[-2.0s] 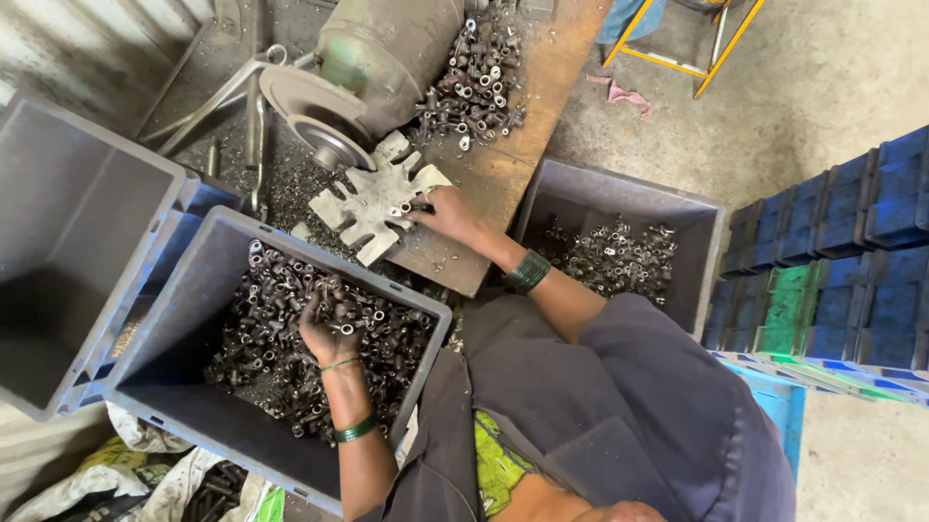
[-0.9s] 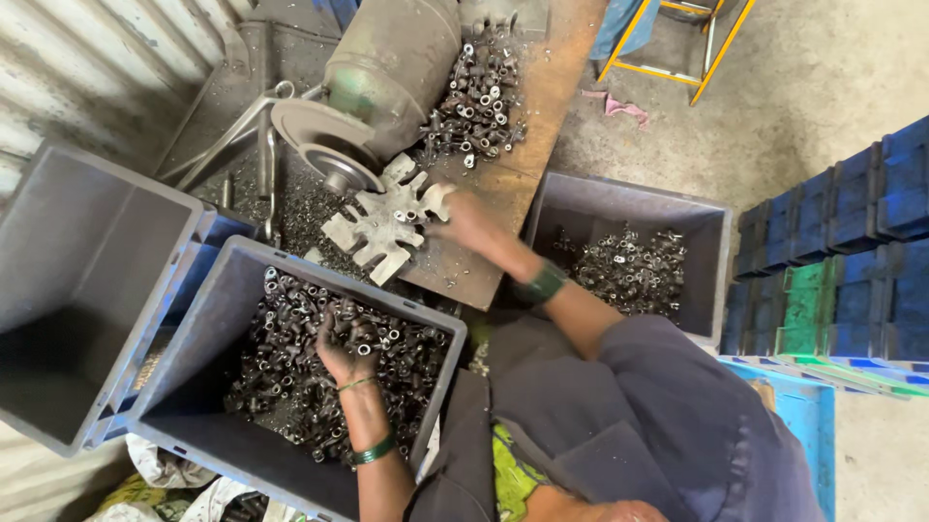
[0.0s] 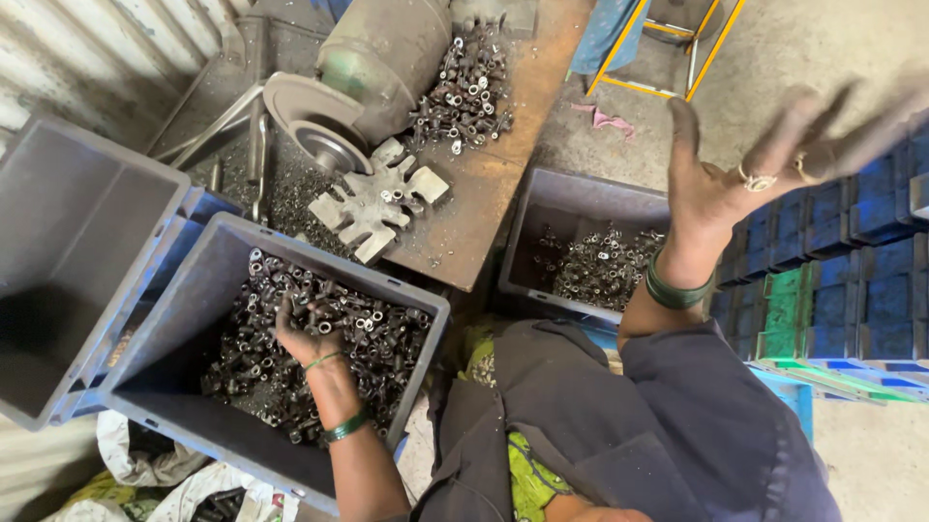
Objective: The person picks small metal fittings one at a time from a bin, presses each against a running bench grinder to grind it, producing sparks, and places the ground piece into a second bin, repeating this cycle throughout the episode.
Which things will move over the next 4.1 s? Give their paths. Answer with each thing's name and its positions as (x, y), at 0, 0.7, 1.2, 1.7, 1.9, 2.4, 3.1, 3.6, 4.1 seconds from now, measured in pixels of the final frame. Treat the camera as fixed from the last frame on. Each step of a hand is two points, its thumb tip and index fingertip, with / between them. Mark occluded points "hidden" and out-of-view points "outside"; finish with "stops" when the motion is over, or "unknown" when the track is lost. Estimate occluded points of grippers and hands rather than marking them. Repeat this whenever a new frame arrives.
right hand: (686, 124)/(818, 116) (639, 172)/(788, 173) (674, 160)/(836, 110) (667, 149)/(839, 68) (727, 110)/(786, 80) (689, 164)/(854, 114) (769, 116)/(810, 132) (733, 158)/(855, 167) (662, 181)/(802, 121)

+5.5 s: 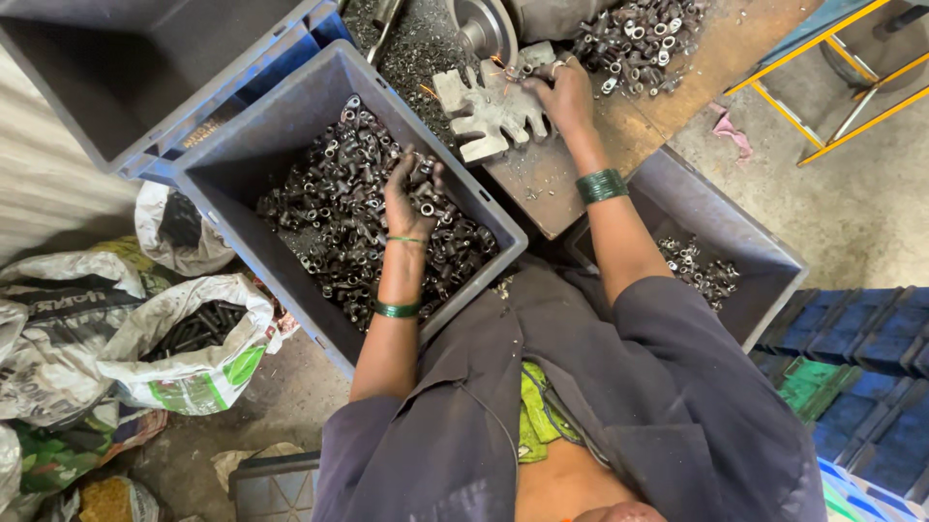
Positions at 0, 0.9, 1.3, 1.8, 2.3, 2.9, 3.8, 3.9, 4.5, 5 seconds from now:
small metal fitting: (531, 73) (542, 74) (529, 75) (550, 75) hidden hidden hidden hidden hidden hidden
handful of small metal fittings: (422, 186) (421, 186) (421, 186) (422, 186) (421, 207) (424, 200) (385, 176) (387, 177) (399, 185) (405, 185)
small metal fitting: hidden hidden hidden hidden hidden (465, 201) (535, 73) (533, 71) (540, 80) (529, 81)
left hand: (408, 156)/(413, 142) (408, 161)/(410, 146) (409, 161)/(411, 145) (410, 161)/(412, 145) (426, 173)/(432, 159) (444, 214)/(441, 199) (349, 152)/(370, 147) (349, 155)/(373, 146) (377, 158)/(382, 145) (384, 159)/(382, 143)
right hand: (516, 77)/(529, 64) (524, 75)/(544, 74) (521, 81)/(532, 71) (532, 76)/(545, 70) (625, 177)/(638, 163) (467, 209)/(467, 203) (529, 77)/(539, 69) (527, 74)/(536, 66) (524, 83)/(539, 79) (524, 84)/(536, 72)

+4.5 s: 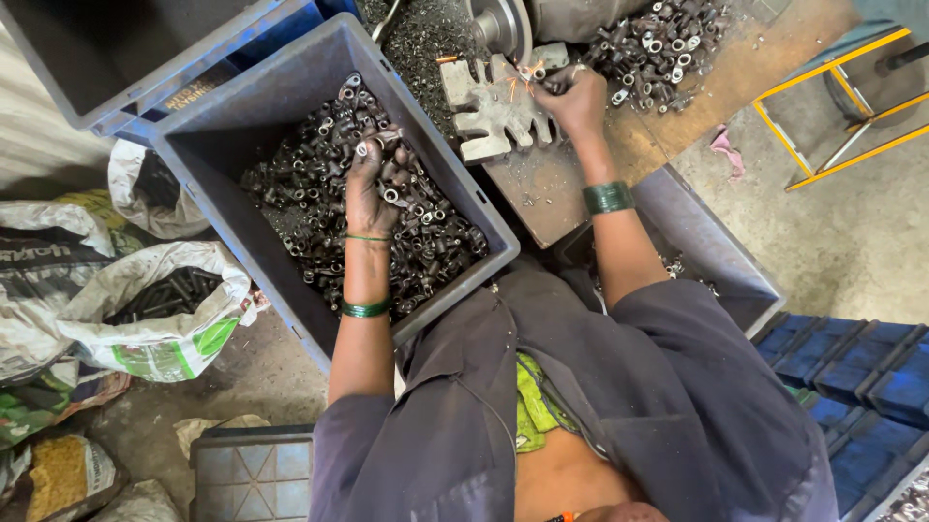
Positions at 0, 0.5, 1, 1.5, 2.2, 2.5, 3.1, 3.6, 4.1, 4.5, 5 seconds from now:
handful of small metal fittings: (389, 174) (394, 174) (401, 179) (444, 186) (383, 175) (387, 176) (396, 173) (393, 174) (391, 174) (390, 174) (404, 173)
small metal fitting: (546, 81) (534, 82) (571, 106) hidden hidden hidden hidden hidden hidden hidden hidden
small metal fitting: (379, 141) (391, 136) (408, 141) (476, 187) (534, 72) (535, 71) (545, 78) (566, 81) hidden hidden hidden
small metal fitting: hidden hidden hidden hidden hidden hidden hidden hidden (466, 183) (541, 99) (536, 71)
left hand: (368, 143)/(374, 130) (375, 145)/(375, 129) (394, 150)/(395, 138) (470, 188)/(469, 168) (357, 146)/(378, 153) (363, 147)/(380, 151) (371, 142)/(388, 139) (370, 142)/(384, 134) (450, 168)/(457, 165) (382, 154)/(383, 149) (406, 155)/(396, 146)
right hand: (529, 82)/(546, 80) (529, 84)/(543, 73) (566, 104)/(577, 93) (490, 188)/(483, 180) (530, 72)/(540, 63) (525, 72)/(539, 63) (542, 86)/(550, 78) (545, 82)/(562, 80) (513, 205)/(517, 168) (531, 105)/(539, 87) (527, 71)/(539, 64)

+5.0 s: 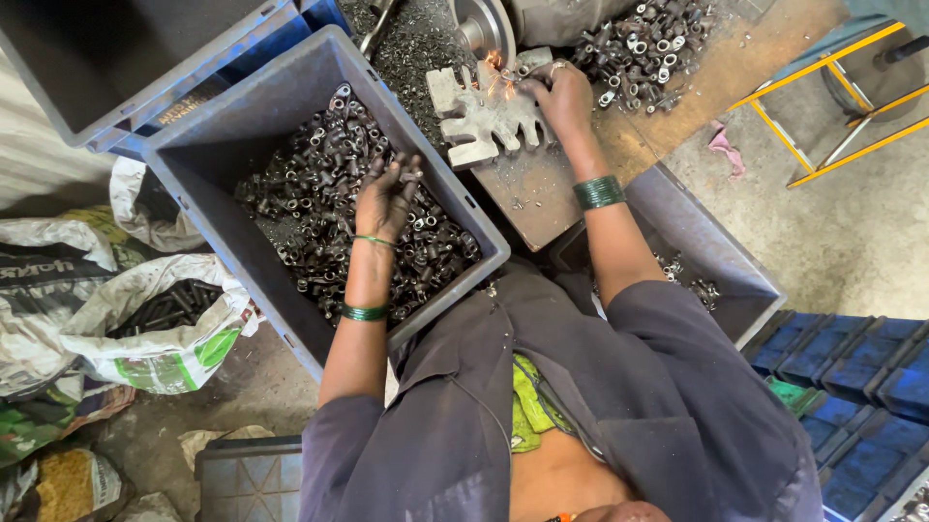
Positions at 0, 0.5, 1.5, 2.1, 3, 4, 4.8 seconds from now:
small metal fitting: hidden hidden (479, 168) (521, 77) (520, 89) (521, 79) hidden
left hand: (395, 162)/(386, 154) (387, 146)/(402, 144) (442, 164)/(446, 171) (442, 210)/(429, 182) (428, 214)/(428, 207) (435, 221)/(431, 203) (455, 193)/(441, 166)
right hand: (512, 75)/(524, 68) (508, 76)/(526, 69) (489, 172)/(489, 155) (511, 74)/(525, 66) (511, 87)/(524, 78) (516, 80)/(528, 70) (494, 190)/(494, 160)

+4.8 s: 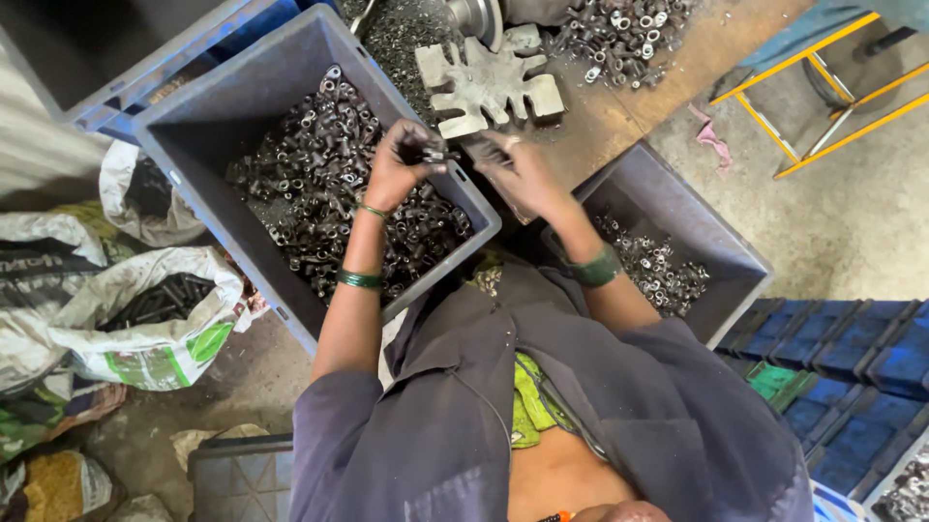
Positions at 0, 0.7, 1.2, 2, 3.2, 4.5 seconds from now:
small metal fitting: (433, 154) (518, 59) (515, 48) (519, 60) (527, 62) hidden
left hand: (446, 167)/(432, 139) (432, 158)/(402, 129) (431, 194)/(418, 165) (417, 194)/(408, 163) (424, 186)/(424, 159) (351, 171)/(290, 142)
right hand: (485, 163)/(484, 133) (507, 64)/(520, 57) (501, 50)/(507, 37) (494, 60)/(518, 55) (513, 63)/(524, 57) (508, 56)/(520, 45)

